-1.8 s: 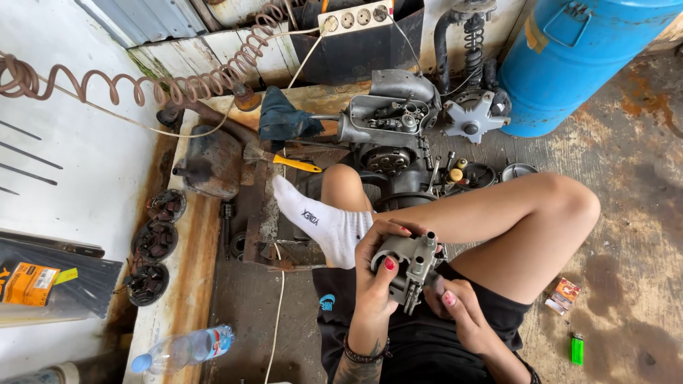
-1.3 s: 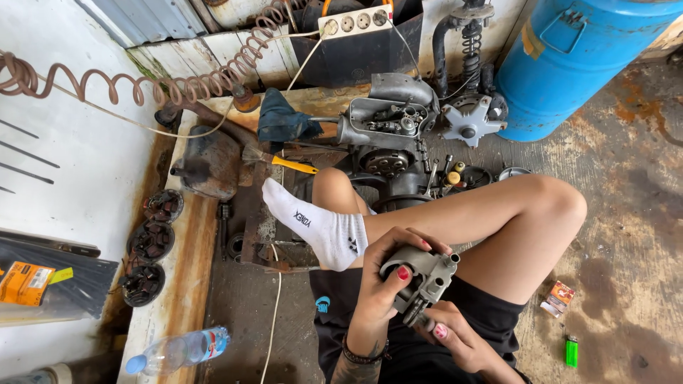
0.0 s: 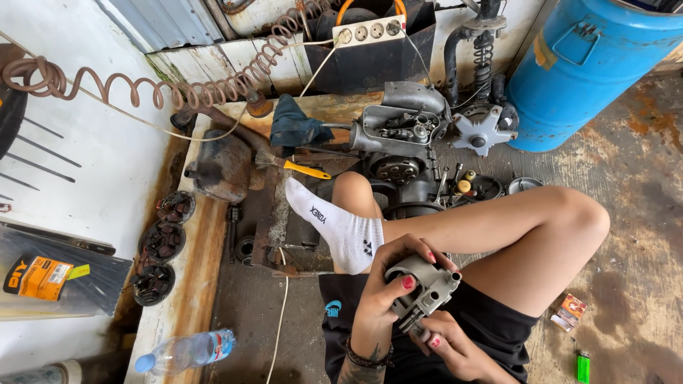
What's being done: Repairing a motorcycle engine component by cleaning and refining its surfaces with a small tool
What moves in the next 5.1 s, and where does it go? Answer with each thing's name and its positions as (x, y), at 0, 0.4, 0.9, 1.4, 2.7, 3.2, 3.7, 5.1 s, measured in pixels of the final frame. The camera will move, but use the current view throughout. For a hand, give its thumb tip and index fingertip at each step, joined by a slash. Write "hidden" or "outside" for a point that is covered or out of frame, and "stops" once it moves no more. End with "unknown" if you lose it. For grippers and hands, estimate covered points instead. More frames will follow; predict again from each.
grey metal gear selector housing: (422, 289) (413, 289) (431, 294) (433, 291) (434, 306) (429, 311) (429, 307) (419, 295)
small pinkish-brown abrasive tool: (423, 334) (422, 329) hidden hidden hidden hidden hidden (435, 315)
left hand: (415, 280)/(431, 262) (402, 274)/(424, 254) (431, 303)/(434, 271) (431, 290)/(435, 264) (430, 305)/(437, 277) (421, 309)/(434, 284) (420, 305)/(429, 277) (416, 290)/(420, 263)
right hand: (429, 335)/(416, 346) (428, 329)/(418, 338) (461, 324)/(454, 314) (457, 311)/(444, 312) (457, 311)/(438, 299) (450, 317)/(429, 299) (443, 323)/(432, 293) (443, 312)/(435, 328)

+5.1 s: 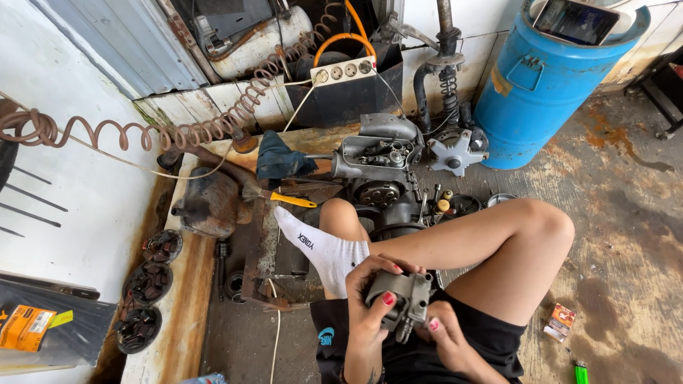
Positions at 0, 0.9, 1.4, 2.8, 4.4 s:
grey metal gear selector housing: (400, 301) (400, 302) (389, 297) (360, 277) (375, 273)
left hand: (396, 297)/(399, 271) (394, 297)/(399, 273) (381, 291)/(388, 267) (333, 259)/(350, 244) (346, 251)/(362, 239)
right hand: (430, 321)/(425, 340) (426, 324)/(427, 344) (427, 314)/(421, 318) (519, 192)/(510, 188) (561, 286)/(558, 260)

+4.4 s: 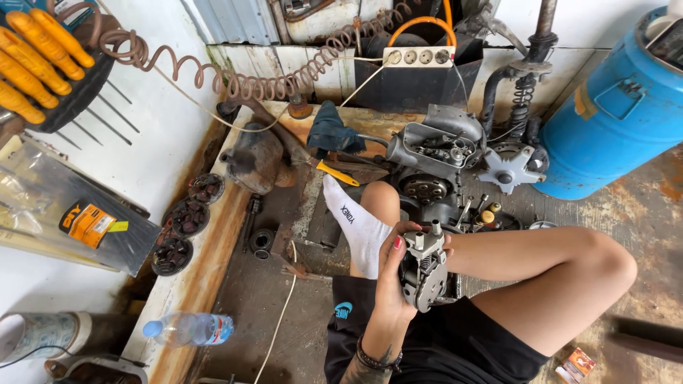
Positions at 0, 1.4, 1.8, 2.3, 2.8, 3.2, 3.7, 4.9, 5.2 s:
grey metal gear selector housing: (424, 267) (420, 272) (419, 264) (417, 265) (420, 266) (420, 267) (398, 256) (417, 238) (447, 255)
small pinkish-brown abrasive tool: hidden (447, 288) (430, 308) (433, 303) (440, 296) (451, 289) (446, 309) (466, 263) (476, 262)
left hand: (400, 238)/(417, 230) (402, 237)/(420, 235) (396, 235)/(414, 231) (393, 235)/(413, 228) (399, 235)/(418, 232) (396, 233)/(418, 232) (388, 239)/(408, 222) (403, 213)/(426, 200) (434, 228)/(450, 214)
right hand: (611, 335)/(617, 310) (460, 301)/(466, 301) (451, 306)/(459, 309) (449, 307)/(455, 305) (454, 301)/(462, 299) (461, 293)/(466, 289) (446, 326)/(449, 322) (471, 293)/(475, 272) (485, 287)/(492, 271)

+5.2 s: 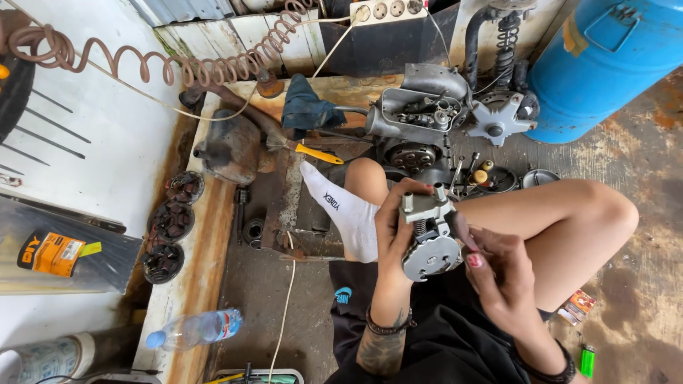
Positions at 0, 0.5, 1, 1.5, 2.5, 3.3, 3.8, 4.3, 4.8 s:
grey metal gear selector housing: (430, 237) (424, 245) (411, 244) (421, 252) (428, 252) (417, 256) (410, 235) (417, 212) (431, 218)
small pinkish-brown abrasive tool: (464, 234) (461, 248) (480, 240) (476, 236) (464, 261) (452, 272) (448, 263) (443, 258) (474, 256)
left hand: (412, 210)/(428, 191) (410, 223)/(424, 202) (401, 222)/(417, 204) (410, 227)/(425, 210) (422, 231)/(434, 216) (416, 229)/(421, 207) (388, 212)/(411, 186) (394, 200)/(403, 184) (433, 242)/(420, 176)
right hand: (476, 258)/(482, 241) (469, 270)/(469, 255) (492, 262)/(491, 249) (489, 263)/(491, 250) (479, 263)/(480, 253) (462, 288)/(467, 289) (452, 281)/(456, 280) (455, 260)/(456, 255) (482, 258)/(486, 250)

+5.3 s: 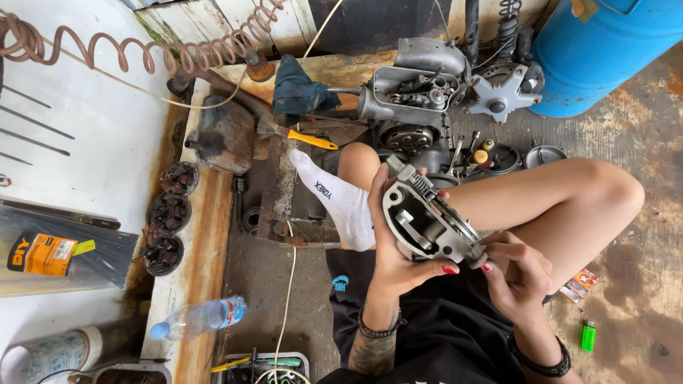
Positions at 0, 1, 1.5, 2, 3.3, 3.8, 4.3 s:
grey metal gear selector housing: (427, 217) (424, 224) (425, 229) (442, 233) (463, 252) (453, 242) (432, 220)
small pinkish-brown abrasive tool: (479, 259) (485, 243) (488, 246) (506, 234) (511, 232) (504, 201) (473, 195)
left hand: (458, 271)/(387, 167) (462, 276)/(384, 185) (455, 282)/(390, 189) (475, 269)/(434, 203) (473, 306)/(460, 221) (455, 284)/(429, 200) (410, 224)/(425, 185)
right hand: (478, 261)/(486, 255) (494, 256)/(499, 250) (493, 256)/(501, 253) (542, 248)/(546, 236) (509, 231)/(532, 217) (498, 201)/(513, 200) (488, 206)/(498, 190)

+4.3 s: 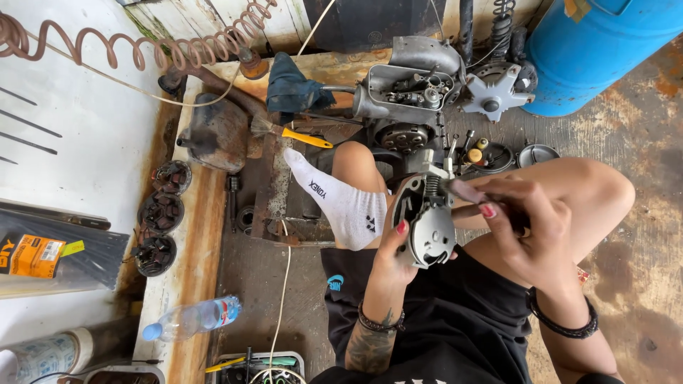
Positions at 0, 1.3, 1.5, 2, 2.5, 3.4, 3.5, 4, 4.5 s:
grey metal gear selector housing: (427, 218) (413, 212) (420, 211) (412, 220) (401, 214) (435, 217) (457, 212) (430, 227) (422, 226)
small pinkish-brown abrasive tool: (467, 192) (431, 221) (417, 257) (445, 227) (432, 256) (469, 267) (510, 260) (483, 234) (471, 232)
left hand: (405, 222)/(420, 184) (392, 206)/(403, 190) (425, 252)/(397, 200) (382, 207)/(405, 184) (375, 205)/(396, 186) (393, 210)/(424, 168) (435, 251)/(414, 163) (461, 261)/(428, 197) (452, 257)/(409, 193)
right hand: (482, 203)/(492, 187) (448, 237)/(446, 228) (434, 262)/(435, 258) (449, 243)/(452, 242) (446, 263)/(448, 256) (453, 251)/(459, 216) (478, 248)/(502, 218) (454, 248)/(452, 211) (487, 237)/(503, 234)

